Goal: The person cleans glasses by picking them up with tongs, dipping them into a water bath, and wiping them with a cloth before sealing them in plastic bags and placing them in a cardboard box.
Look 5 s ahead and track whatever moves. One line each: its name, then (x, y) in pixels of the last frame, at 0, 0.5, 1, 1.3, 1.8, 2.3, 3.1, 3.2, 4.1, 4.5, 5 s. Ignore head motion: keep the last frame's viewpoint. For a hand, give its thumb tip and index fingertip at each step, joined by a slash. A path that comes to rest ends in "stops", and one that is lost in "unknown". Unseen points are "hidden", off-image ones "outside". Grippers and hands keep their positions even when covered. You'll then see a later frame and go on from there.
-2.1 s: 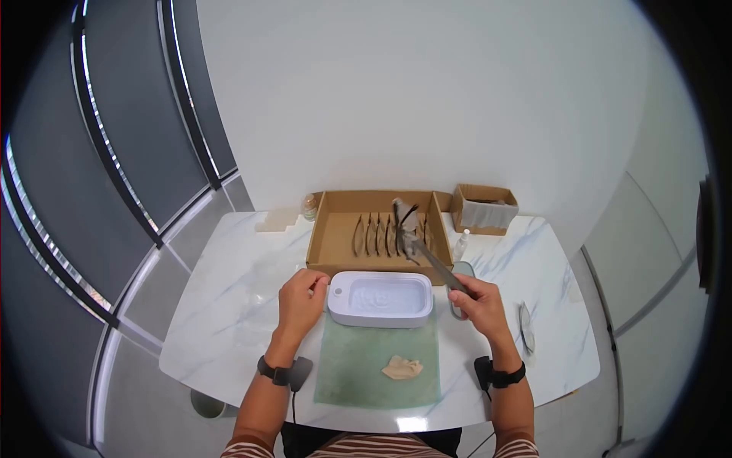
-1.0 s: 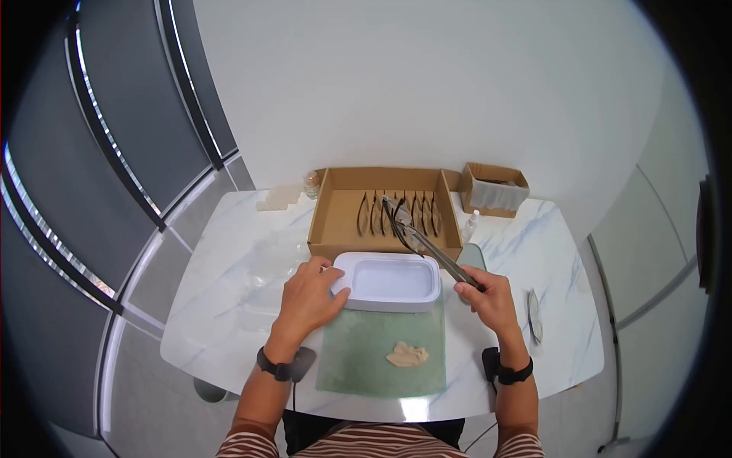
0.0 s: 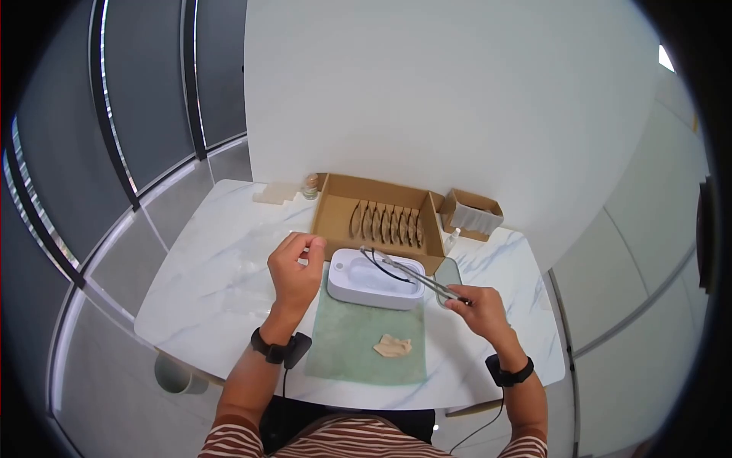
metal tongs: (421, 278) (419, 326) (438, 319) (482, 283) (458, 302) stops
black-framed glasses: (387, 264) (373, 321) (370, 320) (370, 320) (370, 320) (370, 320) (370, 320) (370, 320) (374, 320) (375, 319) (378, 324)
small beige wiping cloth: (392, 346) (392, 346) (392, 346) (392, 346) (392, 346) (392, 346) (389, 345) (388, 345) (390, 344) (405, 344) (395, 324)
left hand: (317, 239)/(319, 241) (317, 239)/(319, 242) (319, 241)/(321, 244) (322, 241)/(323, 244) (324, 244)/(326, 244) (356, 286)/(356, 284) (344, 313)/(343, 312) (343, 309)/(342, 308) (344, 332)/(344, 331) (345, 325)/(346, 320) (363, 327)/(355, 325)
right hand: (447, 305)/(449, 290) (441, 341)/(438, 326) (457, 340)/(456, 320) (483, 319)/(488, 298) (458, 316)/(464, 300) (427, 335)/(427, 320) (403, 352)/(399, 344) (403, 353)/(398, 344) (405, 351)/(396, 341) (418, 352)/(411, 339) (407, 336)/(402, 322)

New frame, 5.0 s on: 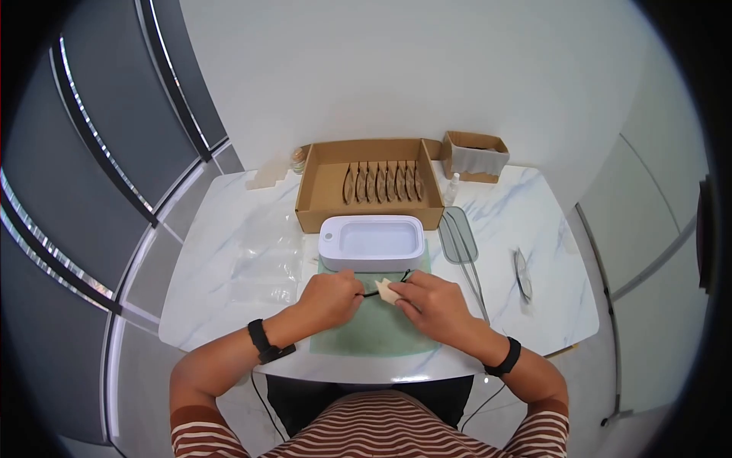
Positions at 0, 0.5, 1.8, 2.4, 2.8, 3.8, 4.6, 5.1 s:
black-framed glasses: (375, 292) (380, 305) (382, 325) (385, 317) (382, 309) (367, 309) (385, 301) (380, 288)
small beige wiping cloth: (388, 291) (402, 291) (404, 322) (393, 332) (396, 317) hidden (419, 311) (417, 312)
left hand: (359, 298)/(351, 296) (358, 318)/(357, 314) (382, 306)/(390, 305) (367, 311)/(363, 305) (361, 321)/(353, 316) (352, 319)/(344, 315) (354, 328)/(351, 320) (361, 308)/(360, 305)
right hand: (401, 303)/(393, 289) (415, 298)/(410, 293) (419, 326)/(408, 316) (409, 330)/(396, 327) (414, 324)/(402, 315) (381, 306)/(373, 300) (407, 274)/(404, 276) (422, 308)/(415, 291)

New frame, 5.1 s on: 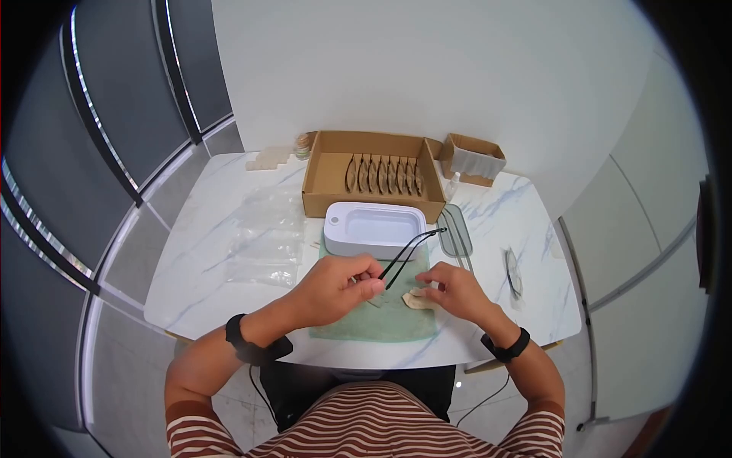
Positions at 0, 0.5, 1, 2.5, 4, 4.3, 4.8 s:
black-framed glasses: (396, 269) (395, 276) (398, 289) (403, 284) (389, 303) (386, 303) (375, 306)
small beige wiping cloth: (419, 299) (415, 289) hidden (406, 295) (398, 295) (390, 297) (367, 310)
left hand: (379, 286)/(375, 284) (382, 290)/(377, 288) (391, 300)/(386, 299) (398, 291)/(403, 275) (360, 314)/(357, 306) (359, 315)/(356, 308) (357, 319)/(352, 313)
right hand: (425, 295)/(418, 278) (425, 302)/(416, 287) (401, 304)/(394, 294) (414, 289)/(401, 281) (411, 306)/(402, 297) (403, 310)/(395, 303) (371, 318)/(370, 314)

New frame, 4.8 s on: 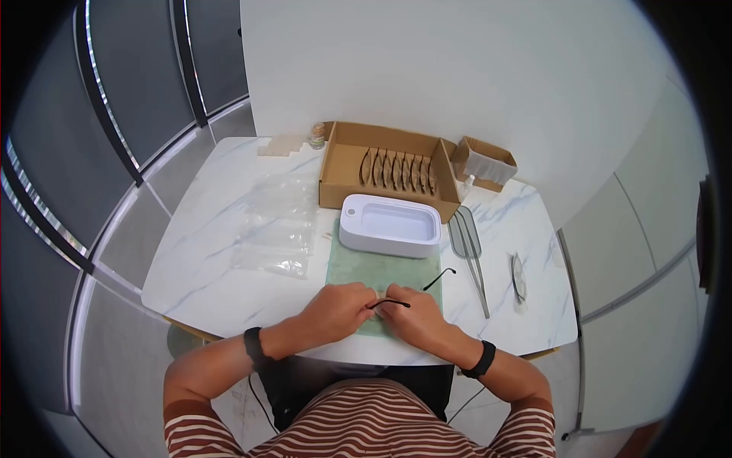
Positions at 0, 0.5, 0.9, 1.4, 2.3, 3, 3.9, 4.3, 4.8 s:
black-framed glasses: (389, 301) (390, 308) (397, 309) (401, 307) (414, 296) (390, 302) (398, 292) (406, 306) (406, 281)
small beige wiping cloth: (380, 305) (382, 302) (385, 299) (382, 304) (436, 305) hidden (432, 281) (413, 277) (376, 315)
left hand: (371, 313)/(367, 307) (373, 317)/(368, 310) (375, 318)/(371, 311) (378, 318)/(374, 310) (368, 305)/(377, 293) (363, 286)/(366, 278) (378, 298)/(372, 296) (398, 310)/(392, 319) (392, 291)/(394, 296)
right hand: (383, 313)/(383, 309) (386, 316)/(385, 312) (393, 313)/(391, 310) (390, 318)/(389, 314) (447, 315)/(442, 289) (418, 317)/(405, 292) (443, 295)/(443, 280) (429, 292)/(426, 280) (398, 332)/(385, 323)

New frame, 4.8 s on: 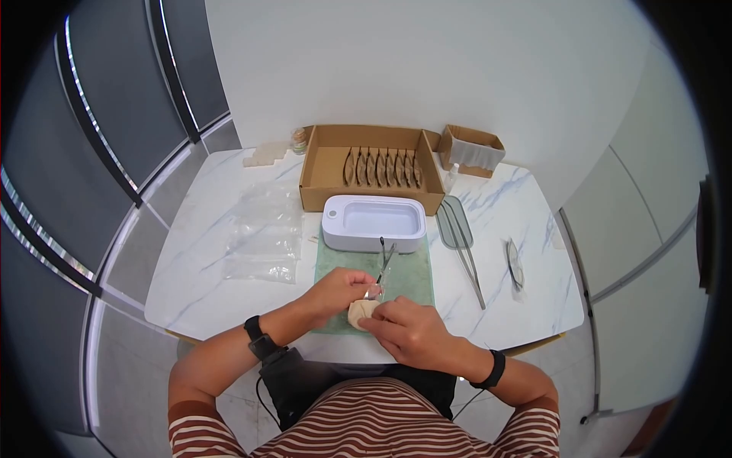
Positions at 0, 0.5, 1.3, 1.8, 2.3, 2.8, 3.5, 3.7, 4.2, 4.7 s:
black-framed glasses: (380, 278) (377, 301) (339, 146) (339, 162) stops
small beige wiping cloth: (363, 314) (396, 260) (404, 289) stops
black-framed glasses: (515, 263) (515, 263) (515, 263) (515, 263) (515, 263) (515, 263) (508, 263) (495, 237) (342, 212) (333, 159)
clear plastic bag: (516, 268) (516, 268) (516, 268) (516, 268) (516, 268) (516, 268) (509, 261) (497, 235) (346, 210) (337, 156)
left hand: (375, 288)/(379, 294) (380, 302)/(380, 308) (326, 154)/(323, 158) (331, 166)/(329, 172) (321, 167)/(320, 167) (462, 162)/(456, 161) (511, 259)/(503, 262) (491, 235)/(484, 243) (321, 189)/(331, 197) (300, 139)/(315, 151)
right hand: (381, 330)/(365, 321) (410, 275)/(404, 265) (416, 222)/(407, 215) (379, 171)/(376, 176) (391, 155)/(390, 161) (526, 219)/(526, 220) (524, 271)/(523, 272) (514, 251)/(511, 253) (373, 224)/(373, 220) (390, 182)/(388, 181)

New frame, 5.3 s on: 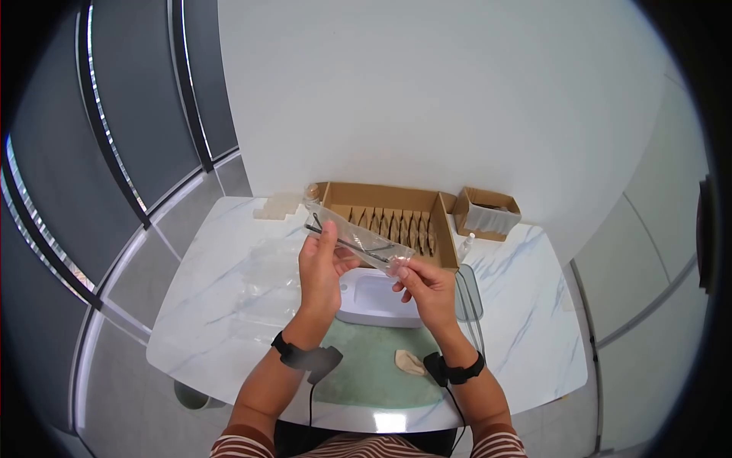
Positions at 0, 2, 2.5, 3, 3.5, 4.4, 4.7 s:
black-framed glasses: (352, 242) (388, 293) (390, 300) stops
clear plastic bag: (357, 239) (299, 224) (266, 233) (267, 272) (271, 275) stops
left hand: (326, 222)/(339, 233) (249, 210)/(263, 216) (225, 223)/(234, 224) (243, 273)/(245, 275) (242, 291)/(233, 277) (263, 299)/(263, 297) (255, 295)/(255, 294)
right hand: (399, 272)/(393, 260) (421, 284)/(423, 279) (440, 272)/(435, 268) (424, 285)/(417, 279) stops

